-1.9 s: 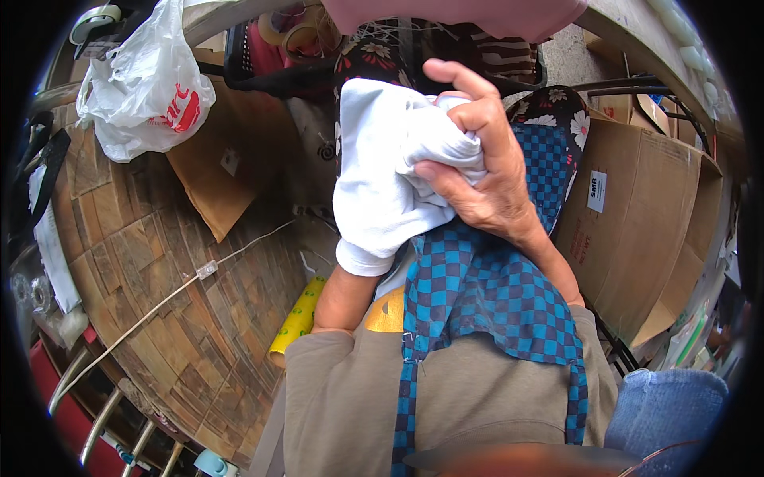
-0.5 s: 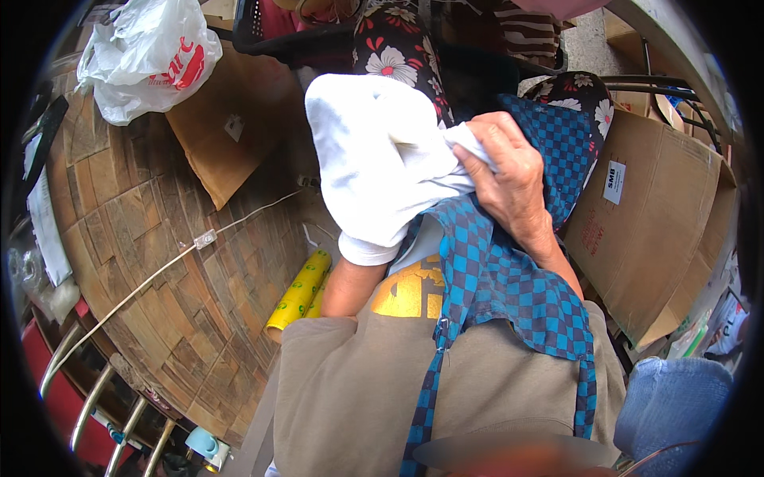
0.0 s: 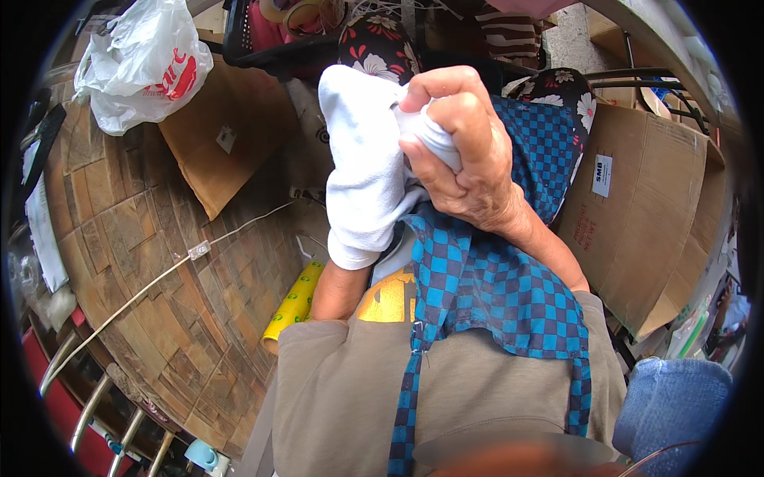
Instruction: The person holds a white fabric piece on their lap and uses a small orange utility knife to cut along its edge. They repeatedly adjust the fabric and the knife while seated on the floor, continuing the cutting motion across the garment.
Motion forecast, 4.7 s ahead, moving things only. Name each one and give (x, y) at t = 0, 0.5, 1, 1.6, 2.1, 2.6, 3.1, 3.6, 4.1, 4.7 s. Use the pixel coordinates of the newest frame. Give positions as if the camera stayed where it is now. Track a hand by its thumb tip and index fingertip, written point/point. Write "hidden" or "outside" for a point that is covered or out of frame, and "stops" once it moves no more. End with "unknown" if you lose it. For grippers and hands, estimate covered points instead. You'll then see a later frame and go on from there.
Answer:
white cloth: (368, 161) (342, 181) (341, 180) (369, 165) (369, 174) (373, 177) (380, 184) (382, 161) (385, 172) (385, 170)
small white wax candle: (371, 122) (323, 121) (380, 118) (417, 123) (426, 127) (428, 135) (445, 153) (437, 126) (436, 142) (439, 136)
orange utility knife: hidden outside outside (525, 116) (538, 128) (549, 142) (570, 132) (503, 122) (537, 136) (541, 143)
left hand: (426, 159)/(401, 119) (346, 160)/(327, 125) (356, 119)/(374, 95) (373, 93)/(407, 90) (431, 140)/(416, 104) (447, 164)/(426, 114) (468, 191)/(468, 127) (473, 168)/(436, 105) (467, 147)/(433, 109) (465, 166)/(449, 109)
right hand: (393, 135)/(422, 121) outside unknown

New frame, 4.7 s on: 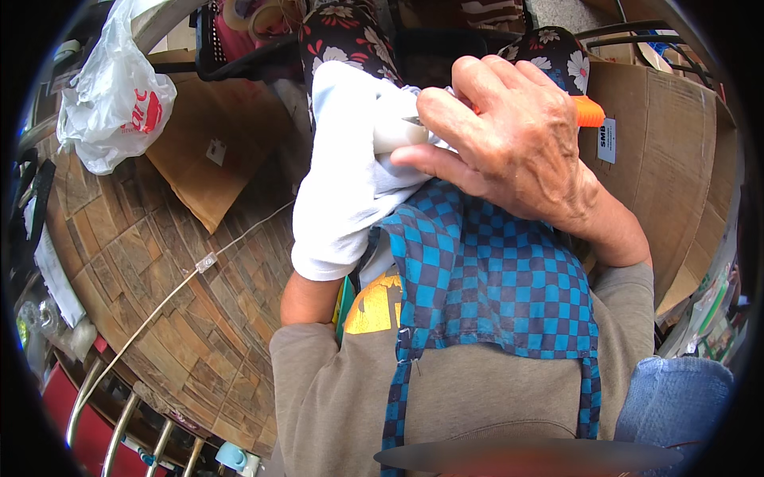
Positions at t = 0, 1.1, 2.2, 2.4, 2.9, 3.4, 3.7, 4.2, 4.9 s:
white cloth: (346, 171) (358, 172) (371, 163) (363, 158) (363, 157) (364, 159) (365, 159) (366, 160) (373, 165)
small white wax candle: (399, 124) (419, 105) (397, 129) (398, 119) (401, 113) (399, 112) (402, 112) (405, 117) (412, 122)
orange utility knife: (513, 114) (478, 114) (488, 137) (468, 138) (460, 153) (463, 151) (468, 140) (471, 137) (481, 117)
left hand: (436, 151)/(404, 93) (376, 93)/(414, 71) (446, 160)/(387, 84) (439, 152)/(389, 86) (426, 142)/(392, 89) (444, 148)/(405, 82) (443, 146)/(410, 80) (447, 151)/(412, 84) (455, 143)/(417, 83)
right hand: (405, 163)/(437, 111) (412, 150)/(421, 53) (462, 134)/(447, 104) (444, 147)/(431, 91) (411, 170)/(421, 83) (413, 169)/(422, 87) (419, 155)/(426, 81) (423, 150)/(427, 85) (439, 122)/(438, 80)

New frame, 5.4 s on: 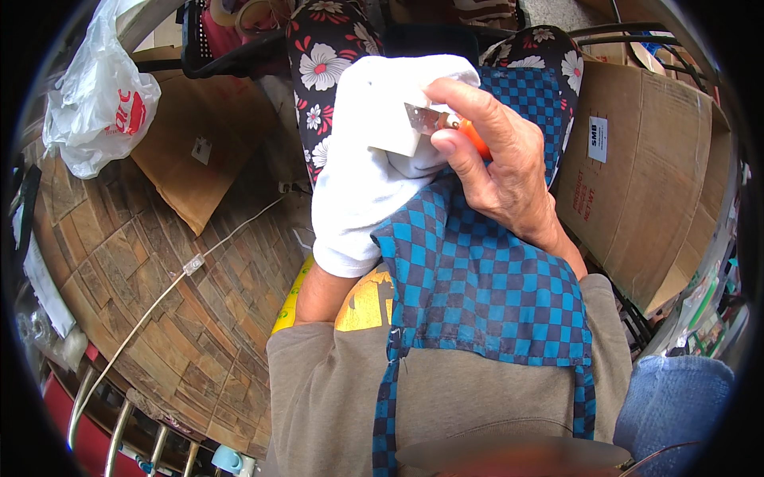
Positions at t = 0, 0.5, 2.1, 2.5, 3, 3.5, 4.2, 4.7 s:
orange utility knife: (472, 135) (473, 141) (469, 150) (476, 138) (484, 131) (480, 145) (477, 149) (486, 137)
left hand: (459, 145)/(435, 81) (453, 151)/(431, 80) (438, 150)/(402, 88) (439, 153)/(405, 89) (438, 151)/(405, 88) (438, 148)/(402, 86) (438, 146)/(390, 90) (442, 148)/(392, 91)
right hand: (430, 140)/(426, 90) (427, 147)/(425, 89) (427, 162)/(428, 95) (429, 146)/(431, 90) (439, 142)/(435, 84) (436, 150)/(434, 95) (438, 154)/(429, 95) (444, 141)/(432, 95)

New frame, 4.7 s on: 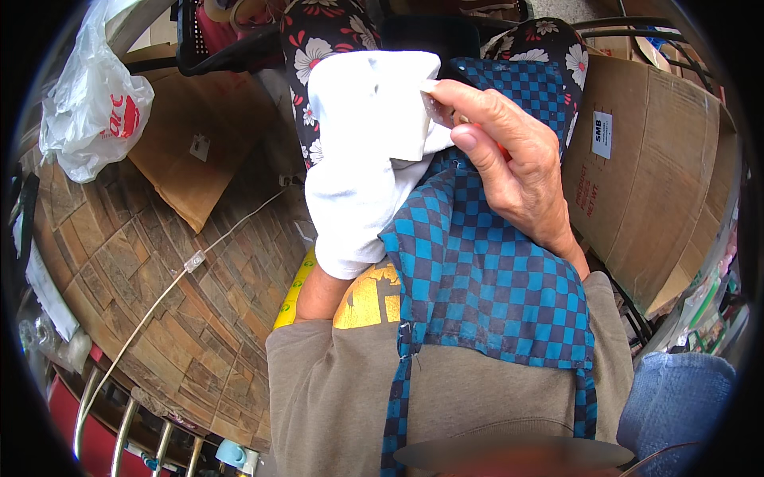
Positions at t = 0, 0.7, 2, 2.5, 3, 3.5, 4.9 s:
orange utility knife: (487, 135) (478, 145) (473, 143) (476, 150) (477, 152) (475, 137) (490, 140)
right hand: (444, 138)/(430, 91) (435, 150)/(424, 94) (410, 166)/(425, 86) (423, 162)/(429, 90) (423, 160)/(423, 96) (437, 134)/(429, 92) (438, 148)/(434, 99)

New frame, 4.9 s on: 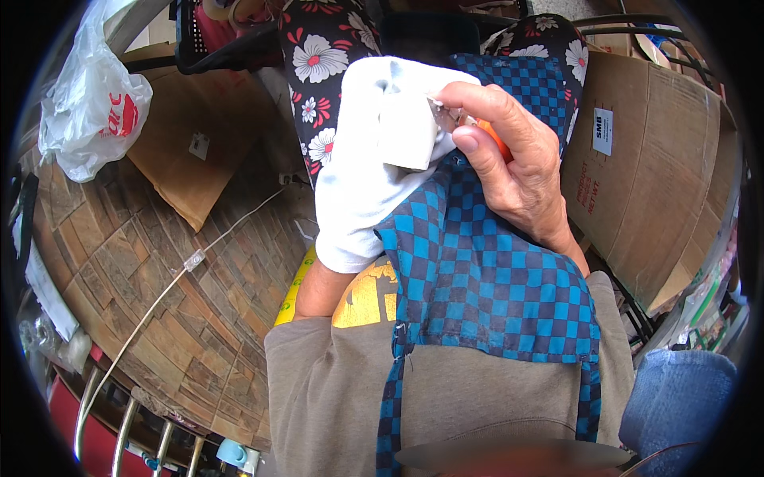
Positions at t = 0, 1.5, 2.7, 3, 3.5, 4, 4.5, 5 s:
small white wax candle: (407, 132) (416, 133) (404, 133) (403, 136) (404, 138) (408, 140) (421, 117) hidden
orange utility knife: (491, 135) (493, 139) (490, 152) (483, 152) (487, 153) (478, 137) (493, 135) (487, 141)
left hand: (446, 147)/(430, 92) (424, 140)/(401, 96) (444, 138)/(422, 77) (457, 143)/(444, 85) (437, 141)/(429, 88) (423, 139)/(414, 91) unknown
right hand: (439, 144)/(434, 93) (446, 143)/(440, 90) (440, 161)/(438, 90) (433, 164)/(430, 100) (441, 163)/(435, 103) (440, 158)/(441, 100) (424, 158)/(443, 87) (442, 146)/(445, 83)

